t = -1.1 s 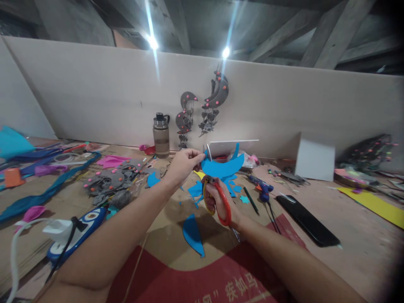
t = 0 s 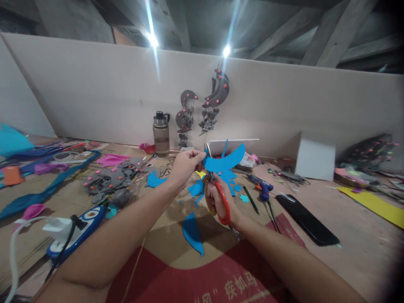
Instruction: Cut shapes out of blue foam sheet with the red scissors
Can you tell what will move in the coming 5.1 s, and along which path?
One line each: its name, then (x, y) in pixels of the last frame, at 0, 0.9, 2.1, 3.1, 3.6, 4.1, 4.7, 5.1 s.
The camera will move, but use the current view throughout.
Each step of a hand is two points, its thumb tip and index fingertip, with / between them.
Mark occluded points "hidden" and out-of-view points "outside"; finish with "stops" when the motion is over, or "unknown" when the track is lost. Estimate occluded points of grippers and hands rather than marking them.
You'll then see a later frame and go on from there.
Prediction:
red and yellow scissors: (215, 183) (212, 186) (200, 207) (197, 208) (200, 200) (243, 164) (237, 172) (242, 178)
blue foam crescent: (225, 162) (211, 155) (204, 166) (162, 173) (159, 183) stops
large blue foam offcut: (199, 188) (199, 188) (199, 188) (199, 188) (199, 188) (207, 184) (215, 183) (201, 171)
left hand: (209, 153)/(203, 162) (197, 143)/(191, 147) (196, 142)/(196, 146) (159, 161)/(158, 161) (175, 153)/(172, 157) (201, 189)/(196, 184) (204, 187)/(200, 180) (199, 174)/(193, 172)
right hand: (204, 181)/(207, 186) (202, 182)/(207, 189) (208, 173)/(212, 180) (201, 192)/(202, 196) (205, 205)/(201, 195) (227, 170)/(230, 161) (225, 175)/(231, 170) (232, 183)/(234, 177)

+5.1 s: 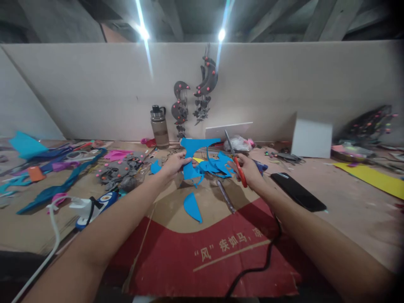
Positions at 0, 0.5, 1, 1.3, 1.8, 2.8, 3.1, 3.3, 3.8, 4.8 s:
red and yellow scissors: (235, 159) (236, 172) (238, 174) (245, 197) (238, 199) stops
large blue foam offcut: (192, 151) (178, 150) (175, 152) (176, 154) (179, 154) (179, 155) (178, 149) (177, 147) (183, 148) (189, 146)
small blue foam scrap: hidden hidden hidden hidden (233, 168) (233, 168) (216, 165) (197, 162) (193, 161) (198, 163)
left hand: (195, 159)/(191, 158) (179, 153)/(176, 157) (174, 155)/(176, 155) (177, 158)/(179, 156) (178, 159)/(181, 157) (181, 159)/(177, 160) (182, 155)/(179, 155) (180, 151)/(180, 151) (189, 152)/(190, 158) (199, 164)/(198, 163)
right hand: (226, 164)/(228, 160) (237, 175)/(238, 169) (240, 179)/(233, 171) (257, 203)/(242, 197) (239, 168)/(237, 164) (237, 163)/(236, 164) unknown

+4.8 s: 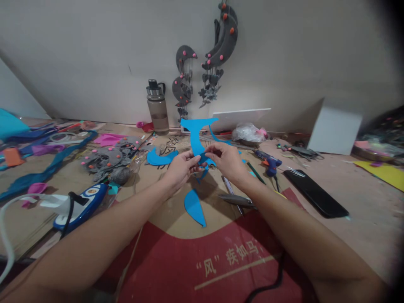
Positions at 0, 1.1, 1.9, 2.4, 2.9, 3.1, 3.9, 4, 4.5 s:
large blue foam offcut: (195, 134) (185, 134) (188, 134) (189, 134) (190, 136) (190, 135) (188, 129) stops
small teal star template: (252, 173) hidden hidden hidden hidden (201, 155) stops
left hand: (204, 156)/(202, 156) (194, 154)/(189, 157) (197, 154)/(192, 156) (202, 156)/(199, 155) (207, 161)/(203, 158) (209, 161)/(204, 157) (201, 151)/(199, 156) (198, 149)/(199, 156) (204, 155)/(199, 158)
right hand: (206, 154)/(204, 154) (241, 173)/(237, 172) (233, 147)/(229, 147) (207, 149)/(197, 146) (205, 153)/(199, 150) (203, 156)/(197, 151) (203, 155)/(206, 158) (204, 155)/(207, 158) (203, 155)/(203, 156)

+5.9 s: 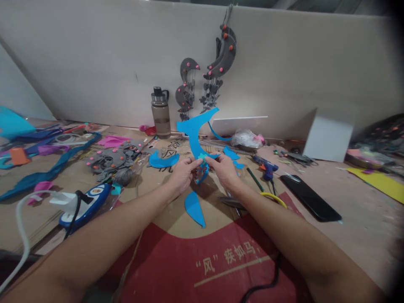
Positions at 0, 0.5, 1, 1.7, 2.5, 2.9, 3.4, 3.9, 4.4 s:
red and yellow scissors: (245, 205) (245, 205) (252, 206) (252, 171) (225, 152) stops
large blue foam offcut: (193, 132) (189, 132) (180, 130) (180, 126) (182, 97) (189, 103) (186, 103) stops
small teal star template: (202, 157) (199, 157) (192, 152) (191, 149) (198, 126) (203, 131) (203, 133) stops
left hand: (205, 159)/(200, 162) (203, 156)/(196, 160) (195, 153)/(190, 156) (195, 150)/(188, 153) (200, 127)/(196, 128) (205, 132)/(200, 133) (206, 132)/(201, 135) stops
right hand: (203, 157)/(207, 159) (213, 154)/(215, 155) (271, 214)/(253, 201) (241, 181)/(237, 164) (213, 159)/(212, 155) (215, 159)/(216, 163) (214, 159)/(216, 165) (214, 159)/(217, 167) (212, 159)/(218, 168)

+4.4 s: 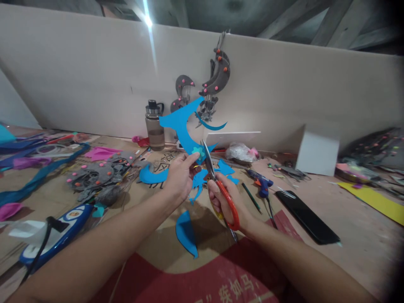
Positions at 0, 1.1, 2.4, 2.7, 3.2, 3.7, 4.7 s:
red and yellow scissors: (215, 180) (215, 179) (212, 184) (211, 184) (214, 186) (215, 188) (214, 190)
large blue foam offcut: (179, 123) (192, 117) (204, 137) (203, 135) (206, 141) (208, 152) (208, 163)
small teal star template: (198, 152) (193, 151) (186, 164) (186, 164) (183, 170) (181, 177) (180, 181)
left hand: (201, 152)/(196, 155) (199, 152)/(193, 152) (188, 168)/(183, 166) (188, 167)/(182, 165) (184, 173)/(182, 171) (180, 179)/(177, 176) (179, 184)/(178, 183)
right hand: (205, 180)/(212, 188) (204, 180)/(211, 187) (203, 189)/(213, 194) (202, 188)/(213, 195) (205, 192)/(216, 197) (207, 196)/(222, 200) (206, 199)/(209, 199)

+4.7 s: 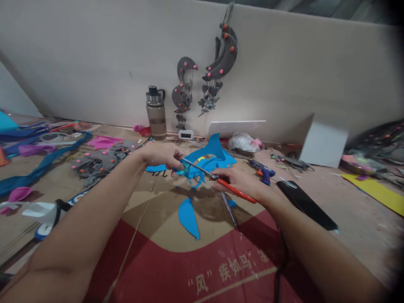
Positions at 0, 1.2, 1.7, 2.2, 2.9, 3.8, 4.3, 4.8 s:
red and yellow scissors: (216, 178) (212, 155) (233, 137) (244, 128) (175, 207) (186, 200) (222, 149) (220, 156)
large blue foam offcut: (211, 151) (200, 173) stops
small teal star template: (183, 169) (198, 161) (211, 143) (220, 133) (167, 95) (180, 100) (184, 108) (201, 120)
small round blue foam cutout: hidden (198, 162) (212, 142) (221, 130) (169, 97) (181, 103) (185, 110) (202, 122)
left hand: (182, 172)/(181, 170) (202, 170)/(194, 167) (218, 144)/(207, 145) (227, 137)/(217, 139) (166, 98)/(165, 103) (181, 100)/(173, 105) (186, 109)/(179, 113) (204, 121)/(197, 124)
right hand: (208, 186)/(211, 187) (196, 164)/(202, 146) (214, 140)/(225, 130) (223, 131)/(234, 123) (215, 146)/(212, 142) (182, 186)/(175, 196) (208, 159)/(208, 140) (209, 160)/(208, 150)

